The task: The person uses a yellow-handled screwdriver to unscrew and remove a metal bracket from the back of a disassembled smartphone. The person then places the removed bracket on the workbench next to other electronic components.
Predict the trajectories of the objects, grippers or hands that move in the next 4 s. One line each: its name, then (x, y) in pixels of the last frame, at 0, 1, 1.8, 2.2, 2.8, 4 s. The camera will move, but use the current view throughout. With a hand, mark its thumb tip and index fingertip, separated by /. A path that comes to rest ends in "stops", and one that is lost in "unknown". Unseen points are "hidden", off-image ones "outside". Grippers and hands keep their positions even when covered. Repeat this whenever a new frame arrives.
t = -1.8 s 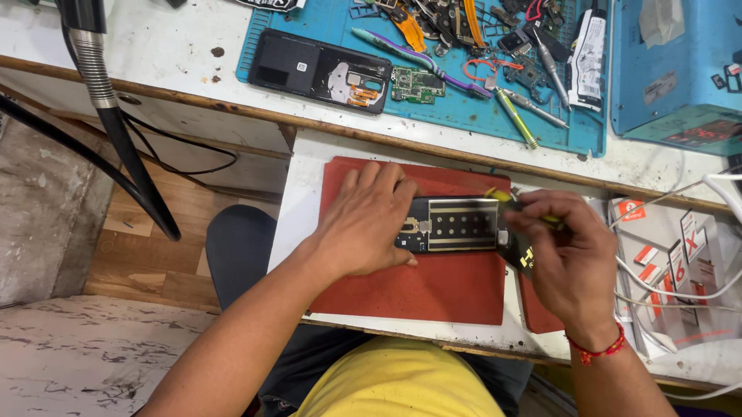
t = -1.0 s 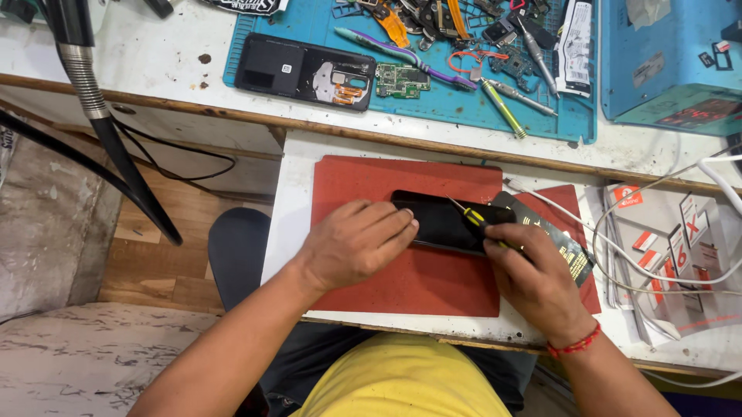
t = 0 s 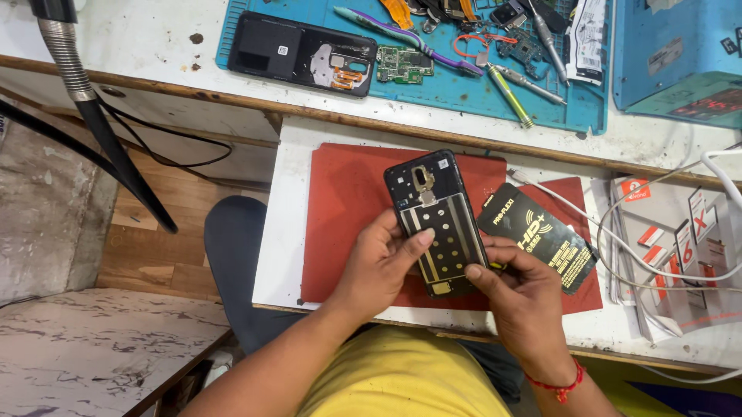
black smartphone without back cover: (436, 224) (412, 229) stops
yellow and black screwdriver: (522, 202) (501, 187) (499, 194) (500, 191) (498, 186) (487, 179)
left hand: (431, 235)/(437, 222) (430, 268)/(408, 188) (433, 265)/(409, 192) (432, 266)/(408, 192) (430, 266)/(407, 193) (434, 220)/(425, 189)
right hand: (476, 273)/(475, 258) (489, 188)/(542, 177) (487, 198)/(539, 186) (494, 192)/(549, 183) (489, 194)/(503, 162) (483, 189)/(497, 173)

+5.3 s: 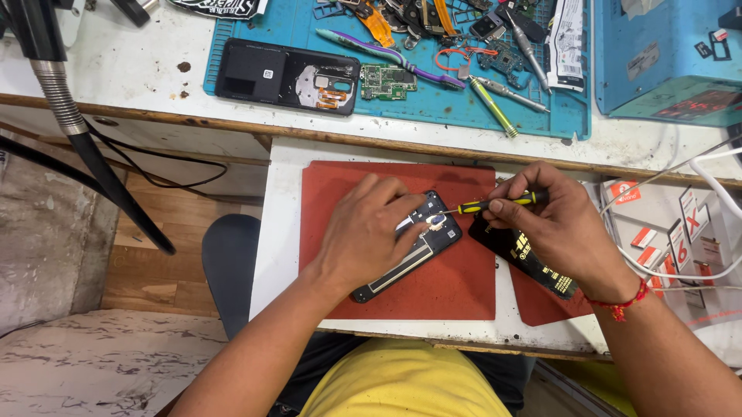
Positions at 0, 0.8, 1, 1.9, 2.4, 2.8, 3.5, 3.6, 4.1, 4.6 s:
yellow and black screwdriver: (493, 204) (524, 204) (522, 206) (497, 208) (500, 207) (484, 199) (459, 190) (455, 188) (434, 179) (443, 175)
left hand: (423, 227)/(421, 201) (421, 211)/(419, 209) (416, 198)/(412, 197) (412, 213)/(420, 199) (417, 214)/(422, 200) (425, 238)/(410, 201) (424, 269)/(398, 210) stops
right hand: (499, 201)/(510, 198) (532, 203)/(547, 198) (529, 205)/(543, 200) (503, 206)/(515, 205) (505, 205)/(517, 204) (486, 201)/(503, 199) (445, 196)/(440, 182) (443, 188)/(439, 173) (433, 175)/(446, 151) (441, 181)/(452, 153)

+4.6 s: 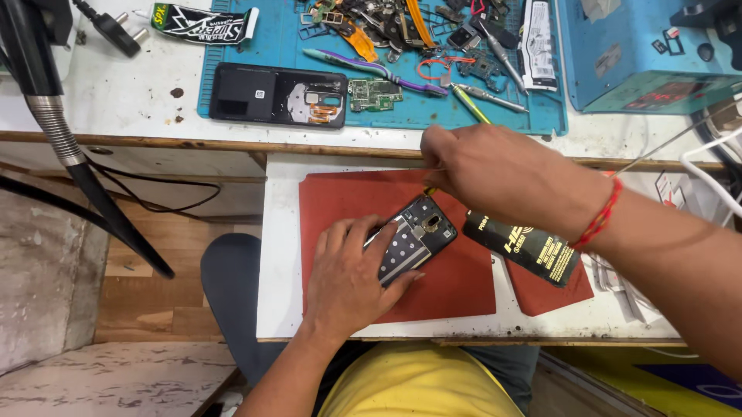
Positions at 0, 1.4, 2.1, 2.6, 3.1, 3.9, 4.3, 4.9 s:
yellow and black screwdriver: (431, 190) (480, 195) (457, 195) (440, 196) (441, 192) (445, 187) (446, 187) (466, 181)
right hand: (430, 196)/(438, 169) (483, 200)/(493, 188) (446, 201)/(453, 184) (443, 194)/(447, 178) (444, 184)/(451, 166) (457, 188)/(445, 174) (447, 192)/(454, 172) (465, 194)/(466, 174)

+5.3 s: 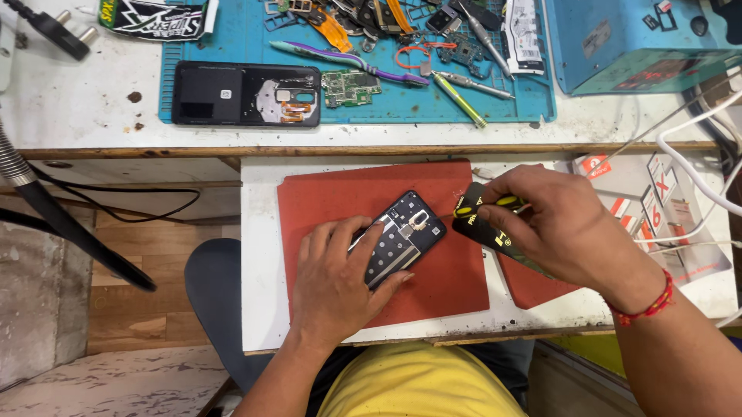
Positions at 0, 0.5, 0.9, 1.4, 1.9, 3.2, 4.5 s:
black smartphone without back cover: (390, 246) (393, 246) (394, 246) (393, 247) (390, 250) (391, 248) (428, 251)
yellow and black screwdriver: (487, 206) (476, 216) (441, 216) (445, 208) (441, 215) (449, 207) (456, 287)
left hand: (407, 278)/(377, 229) (409, 280)/(380, 229) (410, 279)/(382, 227) (411, 279)/(380, 229) (409, 281)/(379, 231) (408, 279)/(377, 228) (431, 304)/(439, 276)
right hand: (488, 214)/(488, 199) (472, 228)/(476, 213) (461, 219)/(456, 212) (453, 215)/(448, 195) (445, 225)/(446, 197) (448, 214)/(447, 192) (478, 209)/(456, 197)

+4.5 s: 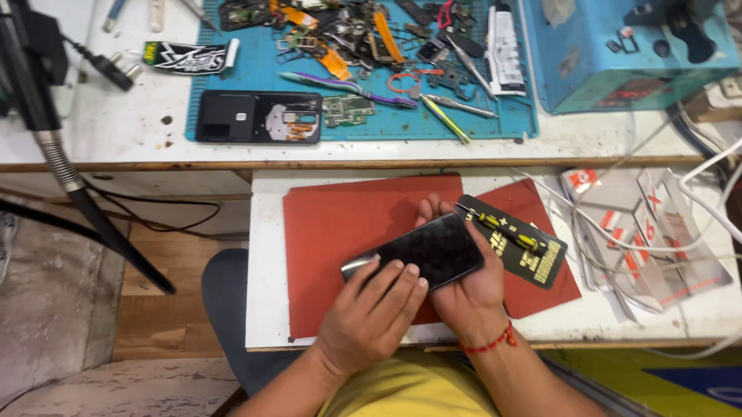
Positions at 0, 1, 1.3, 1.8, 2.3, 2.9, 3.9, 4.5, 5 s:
black smartphone without back cover: (415, 258) (355, 261) (378, 256) (378, 258) (379, 257) (380, 256) (406, 243) (371, 260) (365, 260)
yellow and black screwdriver: (504, 229) (504, 229) (504, 229) (504, 229) (504, 229) (426, 298) (474, 285) (307, 64) (258, 93)
left hand: (412, 304)/(420, 279) (338, 265)/(337, 246) (365, 258)/(365, 240) (364, 260)/(367, 243) (364, 261)/(366, 244) (361, 259)/(363, 241) (388, 268)/(398, 249) (357, 265)/(361, 247) (351, 266)/(352, 246)
right hand: (465, 222)/(444, 210) (406, 104)/(412, 141) (254, 88)/(280, 105) (226, 94)/(246, 90) (211, 84)/(223, 70) (428, 318)/(430, 292) (483, 238)/(459, 231) (283, 77)/(271, 90) (226, 99)/(209, 96)

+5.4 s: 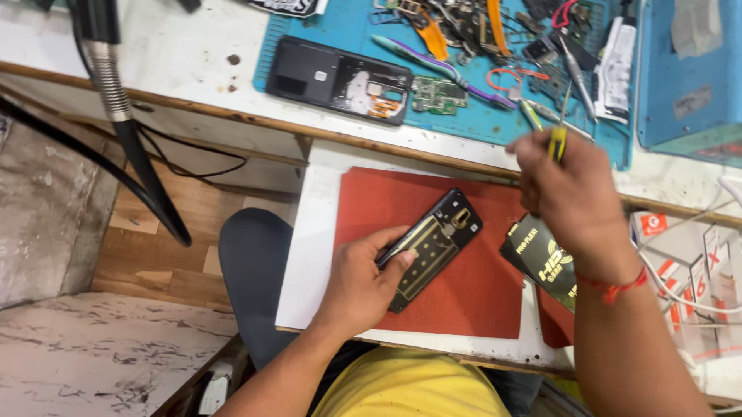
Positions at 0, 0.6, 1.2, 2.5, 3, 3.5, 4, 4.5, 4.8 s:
black smartphone without back cover: (427, 249) (436, 249) (438, 250) (434, 257) (436, 256) (455, 252) (452, 272) (446, 260) (446, 260)
yellow and black screwdriver: (558, 141) (544, 218) (531, 227) (376, 11) (540, 102) (568, 243) (557, 241) (549, 258) (536, 261)
left hand: (412, 252)/(413, 233) (418, 257)/(416, 233) (426, 267)/(427, 242) (418, 262)/(421, 240) (415, 258)/(421, 240) (431, 254)/(432, 237) (439, 275)/(442, 260) (438, 263)/(428, 222) (454, 296)/(425, 235)
right hand: (516, 142)/(510, 155) (486, 214)/(525, 217) (481, 213)/(516, 222) (366, 87)/(384, 37) (479, 141)/(531, 132) (513, 239)/(514, 222) (507, 239)/(508, 220) (544, 274)/(545, 258) (527, 265)/(537, 253)

